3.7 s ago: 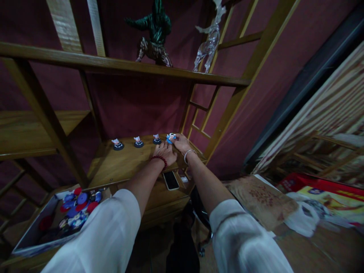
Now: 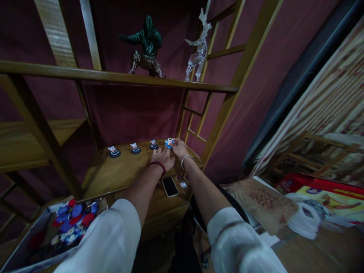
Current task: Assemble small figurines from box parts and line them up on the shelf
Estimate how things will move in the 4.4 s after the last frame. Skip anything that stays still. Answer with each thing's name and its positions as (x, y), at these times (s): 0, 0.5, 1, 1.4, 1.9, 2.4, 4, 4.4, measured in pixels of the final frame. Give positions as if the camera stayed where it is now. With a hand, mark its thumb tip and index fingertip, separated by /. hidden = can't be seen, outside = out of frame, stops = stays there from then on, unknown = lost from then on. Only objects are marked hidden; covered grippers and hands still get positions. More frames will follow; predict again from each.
left hand: (173, 157)/(170, 151) (173, 157)/(170, 151) (173, 157)/(169, 152) (173, 157)/(170, 151) (172, 163)/(172, 157) (171, 175)/(171, 167) outside/(122, 254) outside/(94, 261)
right hand: (170, 143)/(170, 140) (170, 143)/(171, 140) (173, 146)/(171, 140) (175, 147)/(172, 141) (178, 154)/(174, 147) (177, 164)/(170, 156) unknown

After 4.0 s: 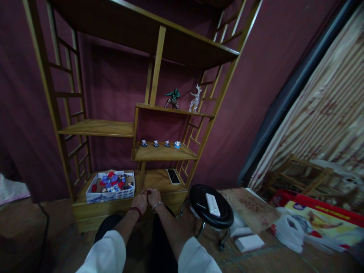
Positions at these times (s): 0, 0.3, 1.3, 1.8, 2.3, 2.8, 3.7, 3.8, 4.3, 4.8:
left hand: (145, 196)/(150, 192) (130, 198)/(135, 195) (117, 191)/(118, 189) (120, 192)/(121, 190) (120, 193)/(121, 189) (121, 190)/(122, 189) (111, 183)/(110, 182) (108, 183)/(107, 180) (105, 183)/(108, 177) (104, 183)/(108, 177)

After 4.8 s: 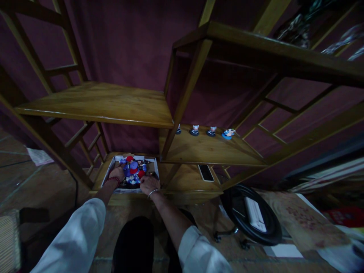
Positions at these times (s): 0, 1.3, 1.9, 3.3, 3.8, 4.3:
small white and purple cat figurine: hidden hidden hidden (141, 186) (148, 182) (150, 180)

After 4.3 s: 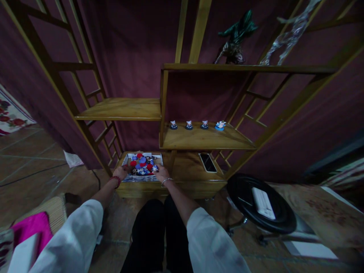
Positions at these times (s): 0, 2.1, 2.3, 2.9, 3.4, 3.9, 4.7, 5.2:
left hand: (128, 171)/(129, 171) (136, 171)/(136, 170) (135, 170)/(136, 168) (144, 163)/(144, 158) (146, 162)/(146, 158) unknown

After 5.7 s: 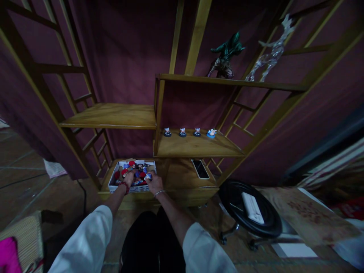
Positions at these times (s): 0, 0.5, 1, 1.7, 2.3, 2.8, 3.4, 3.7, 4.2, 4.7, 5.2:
small white and purple cat figurine: (149, 177) (150, 177) (155, 181) (165, 187) (163, 194) (164, 196) (166, 200) (166, 202) (166, 200) (167, 200) (169, 201)
round purple figurine base: hidden (141, 180) (147, 187) (155, 201) (153, 204) (155, 208) (157, 208) (157, 209) (157, 209) (157, 206) (158, 208)
left hand: (136, 171)/(140, 171) (140, 177)/(144, 174) (146, 185)/(150, 181) (155, 198)/(156, 198) (151, 200)/(154, 196) (152, 205)/(155, 202) (152, 207)/(155, 203) (152, 205)/(155, 204) (153, 205)/(156, 203) (153, 203)/(157, 201) (155, 206)/(158, 203)
right hand: (147, 179)/(146, 175) (147, 180)/(149, 176) (152, 186)/(153, 180) (162, 191)/(163, 184) (159, 199)/(160, 191) (161, 202)/(161, 193) (162, 206)/(163, 194) (163, 207)/(163, 196) (163, 207)/(163, 195) (165, 206)/(165, 195) (166, 208)/(166, 195)

